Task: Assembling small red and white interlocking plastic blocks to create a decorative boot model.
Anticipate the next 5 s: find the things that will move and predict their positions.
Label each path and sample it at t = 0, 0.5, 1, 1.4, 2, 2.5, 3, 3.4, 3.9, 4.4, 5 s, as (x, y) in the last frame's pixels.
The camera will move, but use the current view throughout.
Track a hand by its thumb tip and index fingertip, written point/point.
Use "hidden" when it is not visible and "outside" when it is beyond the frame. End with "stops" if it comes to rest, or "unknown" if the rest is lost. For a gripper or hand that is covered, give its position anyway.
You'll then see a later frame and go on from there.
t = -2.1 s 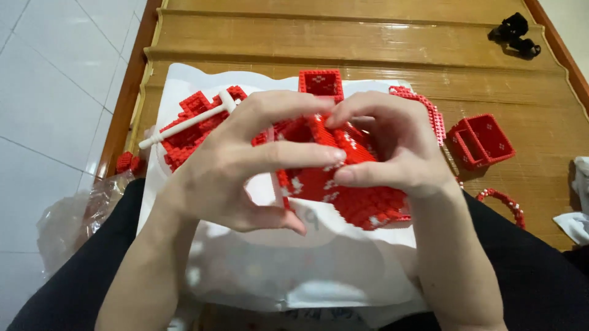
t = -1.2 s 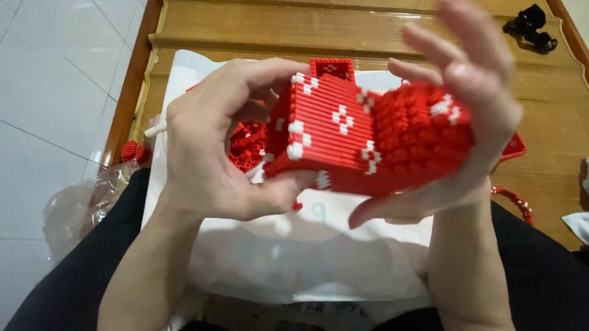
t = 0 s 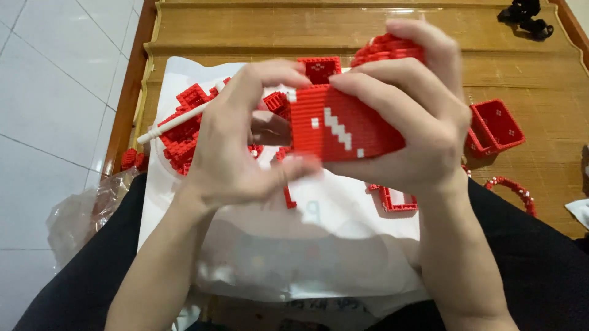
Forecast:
red block boot with white flowers and zigzag mark: (354, 115) (392, 122) (421, 167) (351, 94) (323, 135) (381, 81) (393, 94) (376, 99) (388, 141) (349, 132) (360, 125)
red block boot with white flowers: (319, 71) (319, 71) (319, 71) (319, 71) (319, 71) (319, 71) (319, 71) (317, 88) (297, 138) (311, 135) (315, 124)
square red block rim with white spots: (296, 121) (306, 156) (315, 186) (290, 126) (290, 144) (300, 205) (322, 203) (322, 203) (322, 203) (322, 203) (337, 219)
left hand: (327, 166)/(301, 81) (329, 201)/(320, 199) (342, 213)/(297, 136) (313, 142)/(305, 120) (296, 148)/(301, 113) (298, 233)/(329, 180) (312, 152)/(334, 101) (294, 87)/(319, 46) (267, 132)/(304, 53) (294, 141)/(310, 90) (319, 226)/(320, 200)
right hand: (305, 138)/(333, 82) (347, 197)/(353, 199) (380, 187)/(387, 214) (317, 100)/(320, 89) (313, 127)/(311, 101) (365, 101)/(423, 9) (406, 67)/(416, 37) (382, 104)/(388, 60) (404, 145)/(378, 85) (341, 152)/(331, 89) (335, 136)/(338, 83)

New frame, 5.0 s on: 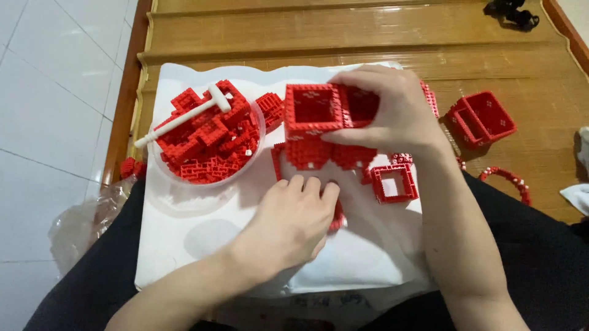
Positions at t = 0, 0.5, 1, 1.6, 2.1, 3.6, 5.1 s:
red block boot with white flowers and zigzag mark: (354, 124) (341, 185) (347, 195) (349, 175) (338, 195) stops
red block boot with white flowers: (311, 124) (297, 178) (298, 182) (301, 182) (299, 183) (315, 198) (328, 114)
square red block rim with white spots: (337, 217) (293, 164) (280, 167) (302, 168) (300, 165) (343, 165) (281, 78)
left hand: (320, 225)/(320, 199) (288, 186)/(294, 131) (271, 191)/(287, 142) (290, 189)/(310, 140) (300, 194)/(301, 144) (282, 194)/(289, 116) (353, 218)/(269, 131)
right hand: (331, 136)/(332, 85) (332, 203)/(337, 157) (305, 203)/(319, 158) (358, 195)/(335, 144) (314, 194)/(310, 136) (353, 194)/(321, 150) (337, 145)/(354, 44)

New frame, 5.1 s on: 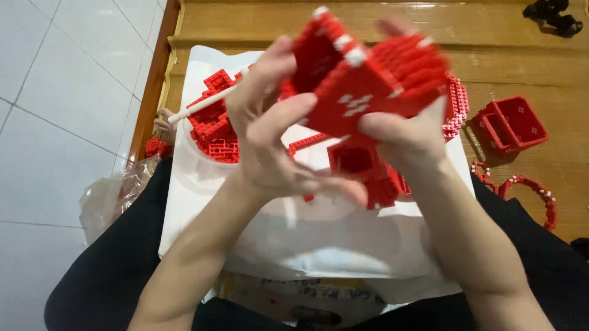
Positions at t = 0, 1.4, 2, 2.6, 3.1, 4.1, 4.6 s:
red block boot with white flowers: (368, 83) (384, 82) (390, 92) (389, 91) (385, 132) (370, 66) (351, 81)
square red block rim with white spots: (320, 51) (318, 85) (324, 98) (324, 98) (333, 146) (299, 166) (333, 178)
left hand: (376, 193)/(309, 97) (343, 134)/(318, 69) (327, 139)/(334, 80) (327, 136)/(334, 78) (358, 174)/(356, 111) (263, 186)/(312, 145) (340, 204)/(325, 179)
right hand: (364, 123)/(390, 23) (340, 90)/(402, 28) (326, 115)/(339, 82) (332, 123)/(343, 85) (333, 167)/(360, 106) (350, 72)/(373, 33) (343, 89)/(371, 54)

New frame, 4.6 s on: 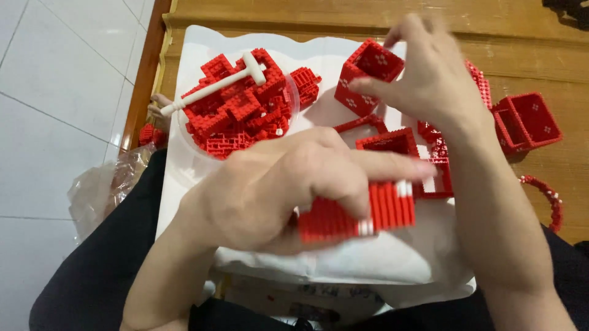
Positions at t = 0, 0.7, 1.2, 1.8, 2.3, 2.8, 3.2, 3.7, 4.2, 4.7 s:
red block boot with white flowers: (368, 78) (369, 57) stops
square red block rim with white spots: (359, 211) (346, 106) (343, 114) (338, 119) (339, 112) (359, 145) (364, 103) (364, 103) (361, 116) (353, 114)
left hand: (365, 241)/(353, 217) (335, 110)/(337, 110) (342, 116)/(341, 118) (332, 124)/(321, 111) (331, 109)/(318, 103) (342, 125)/(349, 108) (338, 115)/(325, 70) (350, 136)/(338, 119) (329, 131)/(340, 118) (322, 96)/(333, 100)
right hand: (359, 88)/(393, 48) (345, 126)/(352, 89) (339, 133)/(350, 94) (334, 129)/(341, 93) (339, 119)/(341, 90) (381, 90)/(364, 71) (396, 132)/(398, 55) (348, 168)/(390, 55) (351, 134)/(348, 113) (361, 137)/(356, 115)

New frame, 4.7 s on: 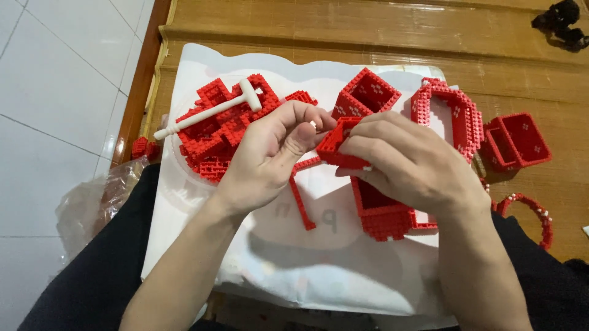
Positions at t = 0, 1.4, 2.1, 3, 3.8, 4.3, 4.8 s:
square red block rim with white spots: (345, 143) (360, 187) (343, 143) (334, 144) (352, 113) (379, 112) (406, 156)
left hand: (314, 128)/(325, 130) (351, 227)/(360, 201) (347, 200)/(333, 181) (334, 186)/(352, 165) (353, 150)/(357, 141) (362, 160)/(379, 135) (392, 151)/(397, 136)
right hand: (353, 165)/(348, 145) (386, 227)/(392, 217) (328, 185)/(353, 145) (349, 185)/(343, 193) (363, 135)/(388, 118) (379, 139)/(392, 133) (413, 171)/(411, 125)

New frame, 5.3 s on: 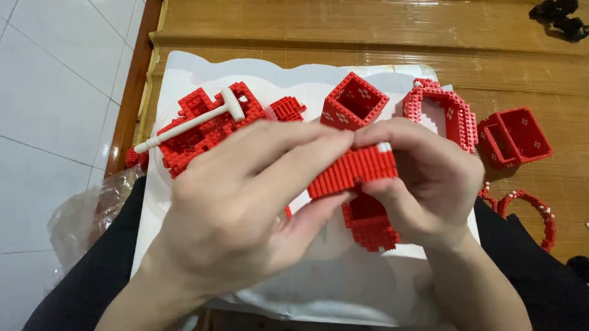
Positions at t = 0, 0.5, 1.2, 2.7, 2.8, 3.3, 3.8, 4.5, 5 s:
square red block rim with white spots: (354, 171) (363, 173) (374, 103) (336, 120) (330, 115) (341, 86) (341, 61) (323, 125) (329, 129)
left hand: (338, 193)/(344, 136) (338, 176)/(351, 147) (237, 164)/(227, 173) (230, 163)/(231, 170) (233, 166)/(232, 173) (232, 168)/(231, 179) (213, 155)/(204, 163) (298, 108)/(302, 81) (328, 128)/(319, 117)
right hand: (367, 180)/(366, 140) (370, 195)/(377, 147) (402, 91)/(397, 72) (347, 112)/(345, 89) (338, 114)/(340, 83) (354, 83)/(360, 36) (356, 56)/(360, 25) (350, 139)/(341, 85) (349, 154)/(346, 95)

